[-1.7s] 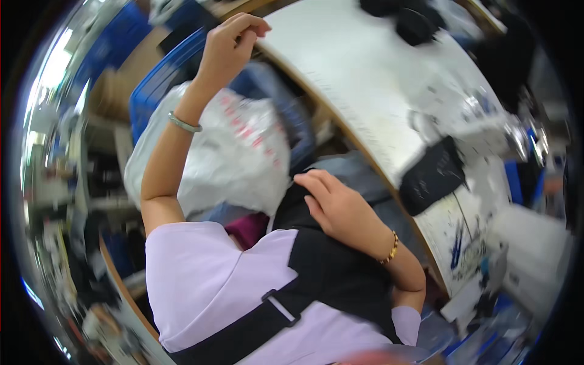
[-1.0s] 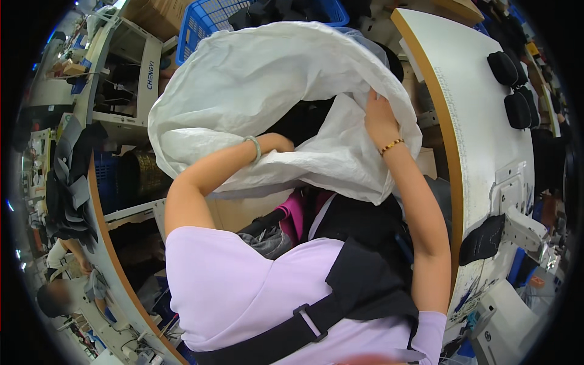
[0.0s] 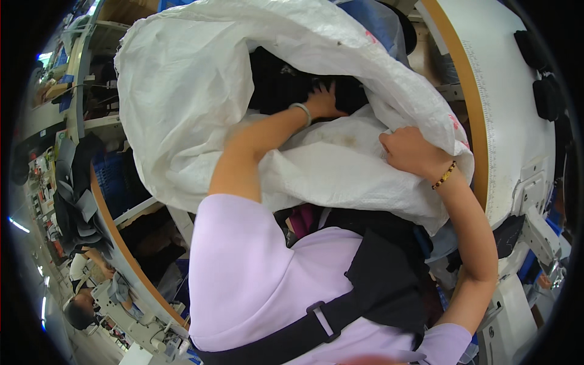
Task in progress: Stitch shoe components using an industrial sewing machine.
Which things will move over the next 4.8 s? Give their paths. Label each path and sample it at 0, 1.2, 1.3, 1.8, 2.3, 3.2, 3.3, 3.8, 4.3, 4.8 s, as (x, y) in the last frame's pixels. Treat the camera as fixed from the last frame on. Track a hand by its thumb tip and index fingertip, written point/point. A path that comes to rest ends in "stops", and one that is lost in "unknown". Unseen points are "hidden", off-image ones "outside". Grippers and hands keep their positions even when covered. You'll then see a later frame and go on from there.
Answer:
white woven sack: (283, 114) (295, 97) (300, 100) stops
stack of black shoe tongues: hidden (310, 92) (315, 89) (508, 129) (522, 168) (514, 175) (511, 164) (515, 180) (524, 186) (541, 149)
pale rubber band: hidden hidden hidden (544, 157) (534, 166) (553, 243) (549, 271) (480, 303) hidden hidden
left hand: (347, 110)/(335, 81) (318, 95)/(333, 79) (299, 89)/(319, 66) (496, 173)/(531, 143) (514, 165)/(547, 164) (516, 174)/(539, 167) (513, 157)/(542, 164) (527, 167)/(542, 187) (527, 182)/(532, 210) (518, 119)/(532, 96)
right hand: (391, 152)/(390, 148) (434, 120)/(429, 88) (458, 110)/(447, 90) (525, 216)/(480, 217) (535, 228)/(538, 217) (558, 254)/(555, 247) (544, 285)/(542, 278) (476, 303)/(474, 306) (545, 221)/(539, 189) (546, 178)/(562, 162)

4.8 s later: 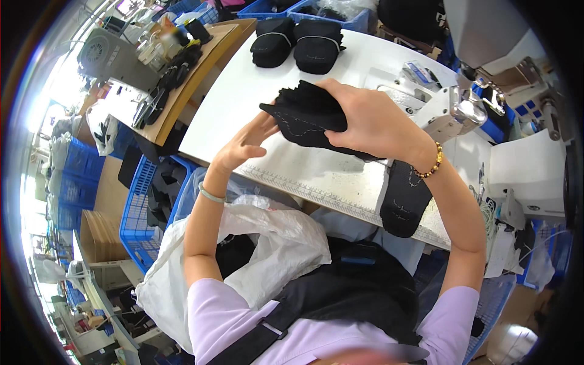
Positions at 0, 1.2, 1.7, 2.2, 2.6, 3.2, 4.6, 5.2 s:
stack of black shoe tongues: (315, 119) (411, 191) (411, 176) (414, 185) stops
left hand: (269, 155)/(281, 100) (401, 178)/(396, 152) (378, 162)/(376, 149) (338, 139)/(325, 113) (407, 144)/(383, 110) (348, 129)/(320, 114) (336, 95)/(344, 105) (414, 153)/(402, 131)
right hand: (331, 129)/(326, 89) (422, 197)/(420, 177) (405, 195)/(444, 171) (529, 266)/(541, 273) (544, 190)/(546, 183) (523, 159)/(521, 158) unknown

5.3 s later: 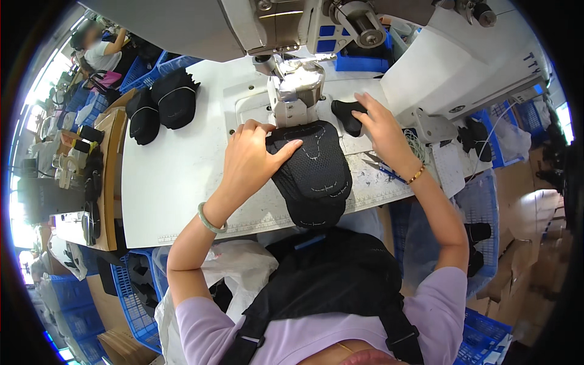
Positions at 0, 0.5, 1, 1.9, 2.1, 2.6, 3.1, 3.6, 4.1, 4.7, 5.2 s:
stack of small black patches: (348, 117) (348, 111) (347, 116) (350, 97) stops
black mesh shoe tongue: (313, 160) (315, 158) (315, 161) (297, 129) (296, 129) (294, 128) (294, 129) (307, 121) (301, 119) (286, 126) (270, 108)
small black leather patch: hidden hidden hidden (307, 127) (304, 127) (293, 114) (293, 111) (306, 102) (303, 102) (287, 107) (256, 86)
left hand: (291, 144)/(271, 130) (297, 142)/(278, 133) (295, 141)/(277, 132) (293, 126)/(298, 120) (287, 124)/(295, 120) (291, 122)/(296, 119) (291, 118)/(296, 117) (298, 114)/(301, 115) (304, 118)/(300, 112) (277, 115)/(280, 111) (255, 85)/(267, 85)
right hand: (367, 128)/(358, 114) (346, 117)/(356, 106) (354, 111)/(358, 106) (319, 128)/(332, 115) (317, 123)/(327, 120) (306, 118)/(321, 118) (306, 115)/(319, 116) (319, 108)/(334, 104) (319, 106)/(338, 90) (333, 121)/(324, 113) (290, 123)/(275, 96)

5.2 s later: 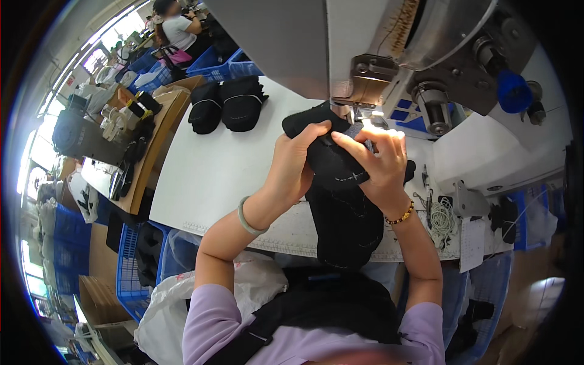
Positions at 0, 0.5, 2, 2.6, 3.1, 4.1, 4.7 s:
black mesh shoe tongue: (328, 148) (342, 153) (340, 152) (342, 146) (343, 145) (344, 143) (347, 145)
small black leather patch: (321, 123) (331, 124) (334, 127) (333, 128) (322, 122) (322, 128) (326, 128)
left hand: (321, 122)/(331, 125) (338, 120)/(344, 118) (338, 128)/(342, 121) (341, 117)/(342, 108) (334, 122)/(339, 119) (319, 129)/(325, 129) (330, 129)/(335, 128)
right hand: (341, 166)/(336, 139) (361, 169)/(352, 139) (358, 174)/(351, 146) (371, 165)/(355, 138) (366, 169)/(358, 147) (378, 156)/(377, 147) (390, 157)/(385, 143)

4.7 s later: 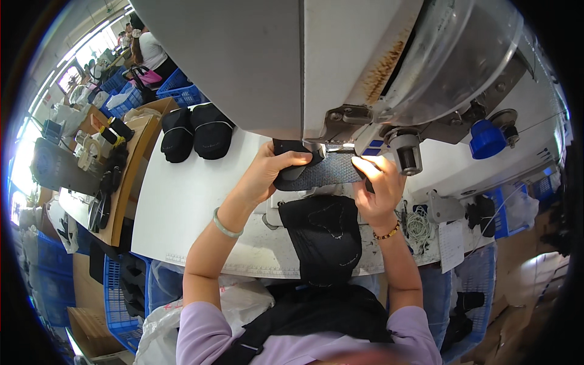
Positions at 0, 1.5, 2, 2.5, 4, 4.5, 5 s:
small black leather patch: (299, 153) (316, 174) (318, 175) (320, 176) (313, 166) (313, 162) (308, 164)
left hand: (304, 155)/(308, 152) (289, 185)/(304, 168) (311, 184)/(321, 161) (306, 185)/(319, 168) (302, 168)/(312, 156) (297, 161)/(308, 152) (298, 169)/(314, 158)
right hand: (363, 175)/(358, 163) (339, 182)/(340, 201) (339, 183)/(338, 198) (340, 183)/(344, 202) (329, 183)/(324, 175) (328, 180)/(327, 169) (328, 181)/(328, 171)

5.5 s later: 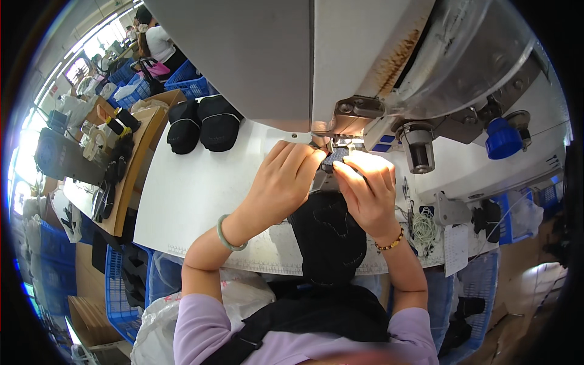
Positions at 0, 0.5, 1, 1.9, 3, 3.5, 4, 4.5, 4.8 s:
black mesh shoe tongue: (334, 158) (321, 162) (329, 173) (333, 167) (319, 156) (315, 160) (315, 172) (317, 179) (326, 180)
small black leather patch: (309, 163) (303, 165) (318, 176) (329, 166) (309, 151) (302, 156) (300, 146) (300, 150) (304, 163)
left hand: (307, 167)/(320, 154) (303, 170)/(315, 147) (305, 183)/(324, 155) (304, 178)/(323, 153) (293, 138)/(299, 124) (305, 138)/(319, 139) (308, 148)/(317, 135) (309, 155)/(315, 149) (318, 169)/(324, 163)
right hand: (341, 178)/(340, 167) (342, 172)/(343, 160) (343, 184)/(344, 176) (346, 187)/(347, 181) (338, 175)/(337, 164) (342, 175)/(341, 164) (334, 188)/(331, 172) (339, 192)/(331, 178) (348, 190)/(345, 173)

